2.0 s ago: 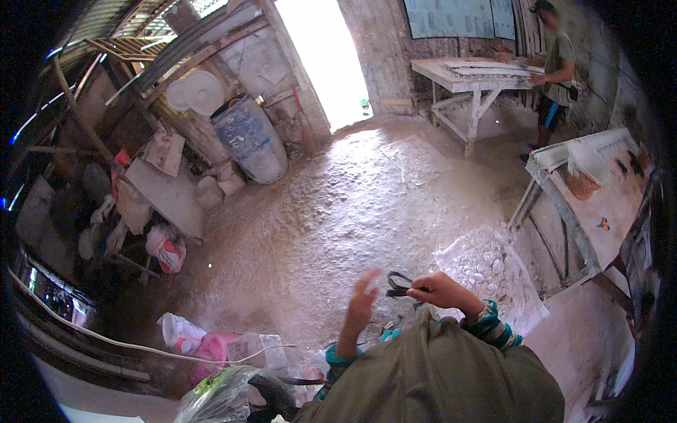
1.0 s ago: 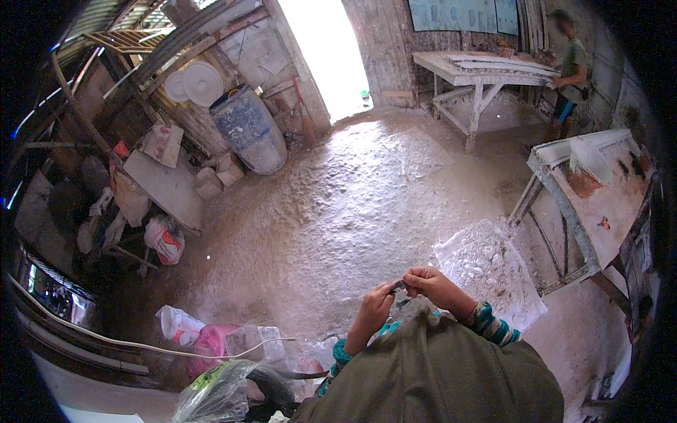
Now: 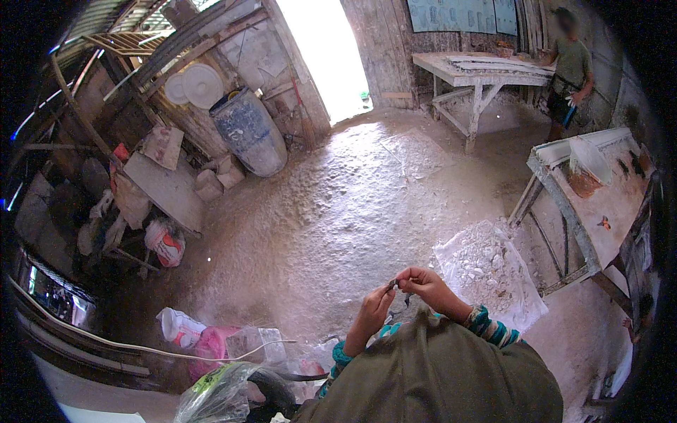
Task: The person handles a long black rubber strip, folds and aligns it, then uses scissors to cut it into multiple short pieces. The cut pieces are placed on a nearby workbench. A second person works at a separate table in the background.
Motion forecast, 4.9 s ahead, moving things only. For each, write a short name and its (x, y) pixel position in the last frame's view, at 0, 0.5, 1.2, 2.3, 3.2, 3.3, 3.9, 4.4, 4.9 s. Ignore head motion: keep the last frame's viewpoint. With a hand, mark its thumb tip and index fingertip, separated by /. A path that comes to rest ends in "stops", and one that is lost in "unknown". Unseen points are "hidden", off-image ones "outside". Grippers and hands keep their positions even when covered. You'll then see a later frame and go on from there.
long black rubber strip: (394, 284) (395, 285) (394, 289) (340, 301) (327, 304) (327, 304) (337, 289) (368, 288) (363, 302)
left hand: (392, 290)/(396, 285) (396, 289)/(398, 278) (398, 288)/(408, 284) (271, 297)/(288, 294) (249, 302)/(257, 303) (250, 302)/(256, 303) (260, 296)/(267, 282) (399, 299)/(405, 271) (400, 297)/(404, 275)
right hand: (402, 283)/(397, 283) (401, 285)/(401, 283) (399, 289)/(402, 263) (382, 306)/(380, 299) (389, 306)/(392, 301) (389, 305)/(393, 300) (399, 292)/(403, 292) (403, 284)/(404, 288) (399, 297)/(399, 296)

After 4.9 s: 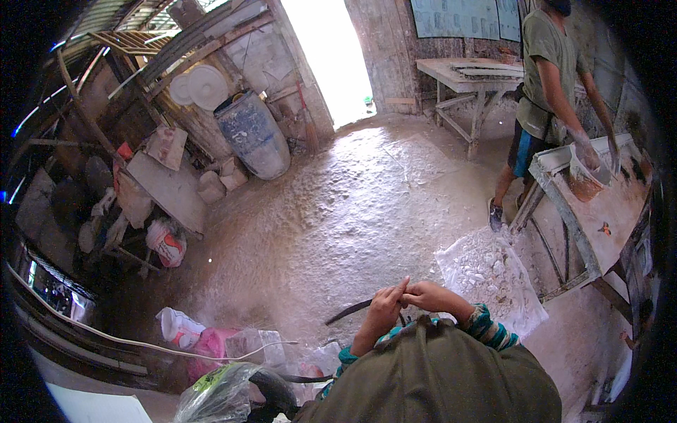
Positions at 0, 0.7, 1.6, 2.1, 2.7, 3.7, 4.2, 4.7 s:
long black rubber strip: (365, 305) (383, 286) (390, 282) (390, 285) (388, 288) (397, 286) stops
left hand: (402, 300)/(406, 278) (379, 293)/(382, 272) (387, 288)/(392, 286) (386, 288)/(391, 280) (384, 290)/(389, 278) (397, 292)/(401, 283) stops
right hand: (401, 300)/(400, 299) (404, 287)/(403, 286) (405, 284)/(402, 280) (401, 289)/(398, 290) (403, 288)/(398, 291) (404, 285)/(405, 282) stops

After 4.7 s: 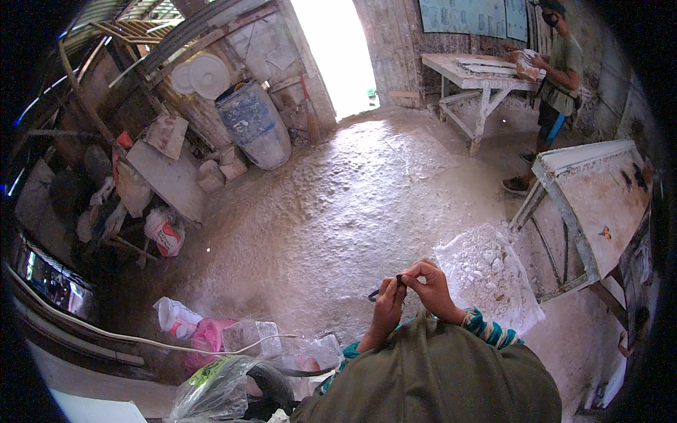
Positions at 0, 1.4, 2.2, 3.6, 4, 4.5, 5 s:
long black rubber strip: (399, 280) (335, 293) (331, 294) (396, 298) (387, 285) stops
left hand: (402, 287)/(404, 280) (271, 288)/(262, 270) (266, 287)/(262, 272) (390, 297)/(397, 284) (379, 288)/(386, 277) stops
right hand: (405, 279)/(407, 279) (381, 300)/(387, 290) (386, 297)/(391, 291) (396, 305)/(396, 297) (408, 277)/(405, 272) (404, 285)/(400, 283) (406, 280)/(400, 280)

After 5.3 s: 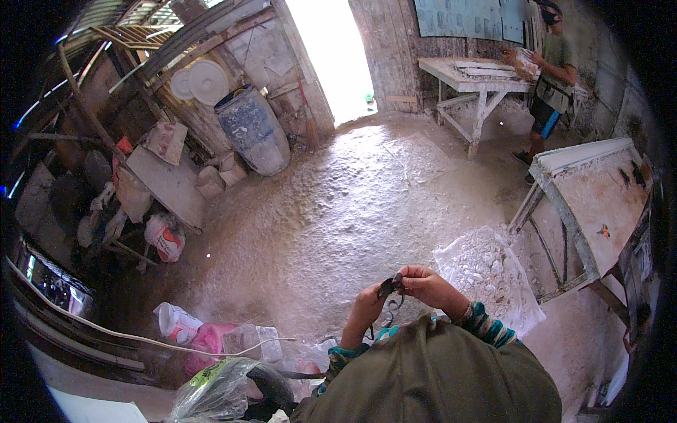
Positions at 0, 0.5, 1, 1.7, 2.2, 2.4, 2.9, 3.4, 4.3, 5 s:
long black rubber strip: (389, 287) (391, 287) (388, 288) (386, 293) (387, 291) (387, 292) (390, 293) (391, 295) (399, 299) (395, 295)
left hand: (387, 291)/(389, 284) (393, 293)/(393, 292) (395, 294)/(395, 298) (391, 291)/(399, 293) (390, 290)/(399, 298) (391, 292)/(399, 300) (398, 295)/(401, 304) (401, 295)/(404, 307) (408, 303)/(407, 303) (406, 294)/(405, 291)
right hand: (406, 279)/(398, 278) (404, 279)/(398, 278) (397, 286)/(395, 285) (396, 291)/(394, 290) (398, 288)/(398, 290) (398, 287)/(401, 288) (400, 289)/(391, 278) (398, 289)/(390, 285) (402, 289)/(397, 288) (404, 301)/(394, 272)

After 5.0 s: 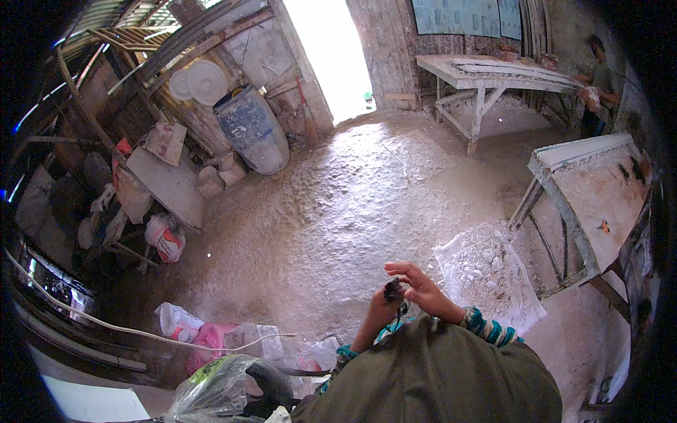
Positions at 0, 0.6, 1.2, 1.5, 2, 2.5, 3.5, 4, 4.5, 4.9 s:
long black rubber strip: (394, 291) (374, 291) (359, 299) (350, 299) (336, 302) (333, 298) (392, 294) (392, 292) (383, 283) (385, 283)
left hand: (404, 290)/(404, 287) (387, 290)/(394, 301) (299, 292)/(324, 300) (283, 295)/(309, 303) (265, 292)/(286, 300) (270, 287)/(290, 287) (388, 290)/(395, 269) (383, 293)/(388, 276) (383, 287)/(388, 282) (388, 286)/(396, 285)
right hand: (402, 296)/(392, 268) (386, 307)/(376, 283) (381, 307)/(382, 298) (383, 303)/(389, 295) (378, 310)/(380, 304) (382, 300)/(384, 311) (394, 296)/(389, 298) (399, 274)/(398, 302) (405, 272)/(396, 277) (401, 280)/(394, 278)

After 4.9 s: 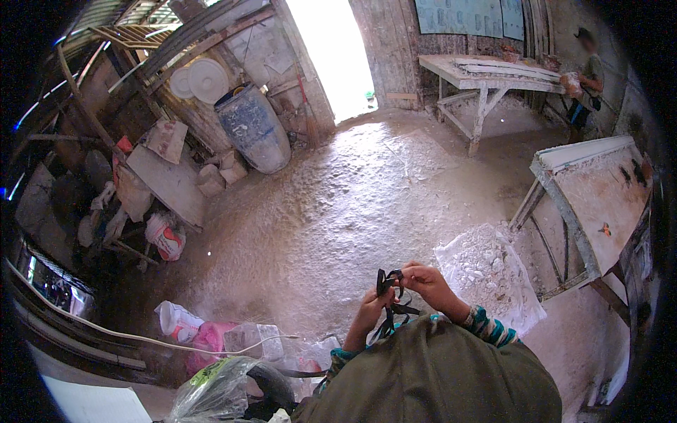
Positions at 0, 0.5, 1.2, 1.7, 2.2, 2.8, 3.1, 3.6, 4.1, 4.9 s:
long black rubber strip: (387, 284) (391, 287) (393, 288) (395, 291) (395, 292) (394, 292) (387, 294) (382, 288) (374, 287) (374, 288)
left hand: (390, 288)/(397, 287) (396, 292)/(401, 301) (398, 294)/(406, 302) (400, 296)/(410, 298) (400, 296)/(408, 300) (398, 295)/(406, 299) (391, 294)/(398, 290) (383, 289)/(385, 285) (372, 289)/(373, 279) (369, 290)/(371, 277)
right hand: (403, 282)/(397, 280) (403, 283)/(400, 284) (404, 284)/(407, 281) (405, 285)/(400, 274) (407, 284)/(403, 276) (410, 283)/(404, 276) (410, 284)/(402, 277) (411, 275)/(400, 267) (412, 270)/(402, 280) (409, 280)/(411, 280)

